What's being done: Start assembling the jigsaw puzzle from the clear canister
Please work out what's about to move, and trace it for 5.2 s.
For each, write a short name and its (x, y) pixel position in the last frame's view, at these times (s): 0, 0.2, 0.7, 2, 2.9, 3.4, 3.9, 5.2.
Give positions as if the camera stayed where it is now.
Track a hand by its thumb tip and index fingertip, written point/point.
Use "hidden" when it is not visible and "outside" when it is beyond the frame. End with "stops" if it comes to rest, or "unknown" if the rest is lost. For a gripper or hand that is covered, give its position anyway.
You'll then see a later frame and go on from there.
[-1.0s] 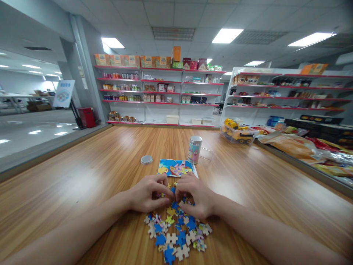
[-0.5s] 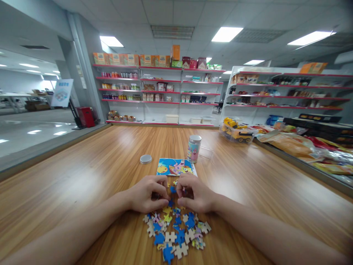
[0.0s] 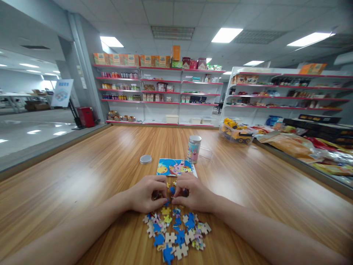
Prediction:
left hand: (165, 202)/(164, 203) (165, 201)/(170, 201) (169, 207)/(175, 206) (169, 209)/(165, 210) (171, 213)/(177, 214) (172, 215)/(182, 209) (172, 217)/(180, 213) (172, 216)/(180, 210)
right hand: (173, 204)/(178, 199) (174, 199)/(178, 200) (189, 221)/(184, 216) (182, 208)/(184, 206) (198, 221)/(189, 213) (197, 218)/(190, 211) (198, 219)/(192, 211) (205, 235)/(195, 216)

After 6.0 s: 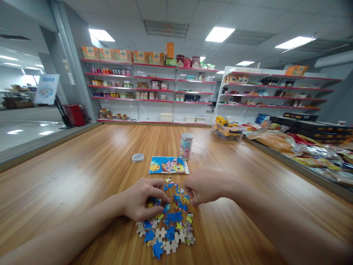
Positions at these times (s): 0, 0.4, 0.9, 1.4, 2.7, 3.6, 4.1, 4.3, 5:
pink and yellow jigsaw piece: hidden hidden hidden hidden (157, 199) (161, 185) (162, 185) (162, 182) (164, 177)
left hand: (162, 211)/(171, 205) (162, 210)/(171, 206) (161, 190)/(165, 191) (160, 180)/(161, 183) (156, 204)/(153, 205) (161, 186)/(156, 189) (163, 184)/(159, 187) (162, 183)/(157, 186) (162, 179)/(160, 181)
right hand: (195, 204)/(195, 200) (189, 238)/(182, 218) (180, 233)/(183, 228) (167, 191)/(170, 194) (160, 205)/(161, 205) (165, 185)/(168, 190) (166, 184)/(167, 188) (167, 182)/(167, 186) (167, 177)/(168, 181)

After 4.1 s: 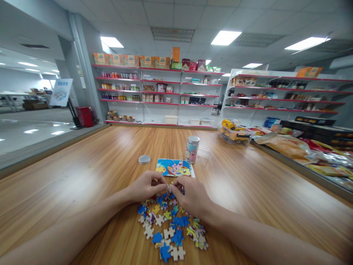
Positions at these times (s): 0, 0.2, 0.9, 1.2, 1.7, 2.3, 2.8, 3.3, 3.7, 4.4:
pink and yellow jigsaw piece: (168, 188) (169, 185) (170, 180) (170, 180) (170, 179) (183, 178) (181, 181) stops
left hand: (170, 187)/(165, 190) (169, 186)/(163, 189) (168, 182)/(166, 184) (168, 181)/(165, 184) (168, 182)/(165, 184) (156, 179)/(156, 181) (151, 183)/(160, 181) (161, 191)/(167, 190) (164, 199)/(167, 194) (165, 200)/(167, 194)
right hand: (172, 187)/(173, 191) (173, 185)/(173, 189) (173, 180)/(174, 184) (172, 180)/(173, 184) (173, 177)/(172, 184) (186, 176)/(186, 180) (186, 181)/(182, 182) (185, 179)/(184, 183) (166, 224)/(161, 219) (165, 224)/(163, 215)

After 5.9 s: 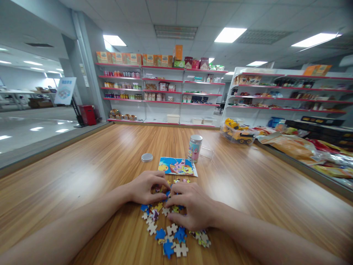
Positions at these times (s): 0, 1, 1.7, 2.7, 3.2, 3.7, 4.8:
blue jigsaw piece: (168, 249) (168, 249) (168, 249) (168, 249) (169, 246) (168, 242) (166, 241)
blue jigsaw piece: (161, 234) (161, 234) (161, 234) (161, 234) (161, 233) (161, 228) (159, 227)
right hand: (170, 218)/(166, 210) (169, 219)/(169, 211) (173, 235)/(174, 226) (179, 242)/(170, 237) (180, 244)/(169, 237) (178, 242)/(170, 234) (174, 243)/(169, 237)

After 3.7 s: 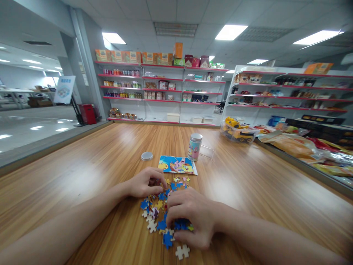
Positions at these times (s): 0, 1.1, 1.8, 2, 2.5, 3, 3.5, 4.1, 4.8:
blue jigsaw piece: (168, 239) (166, 238) (164, 239) (164, 238) (164, 237) (165, 235) (161, 240) (157, 245) (157, 245)
right hand: (178, 239)/(170, 231) (174, 240)/(169, 234) (169, 244)/(164, 233) (169, 243)/(166, 233) (170, 243)/(168, 230) (171, 243)/(170, 228) (166, 243)/(168, 228) (171, 244)/(173, 234) (209, 230)/(202, 223)

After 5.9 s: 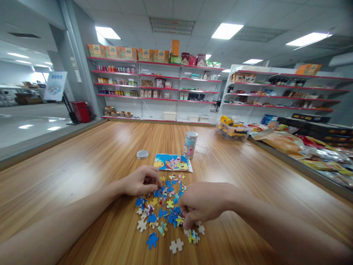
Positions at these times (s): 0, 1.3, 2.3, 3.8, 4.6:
right hand: (185, 232)/(195, 224) (193, 217)/(198, 214) (200, 209)/(205, 197) (208, 230)/(203, 220) (200, 239)/(198, 230)

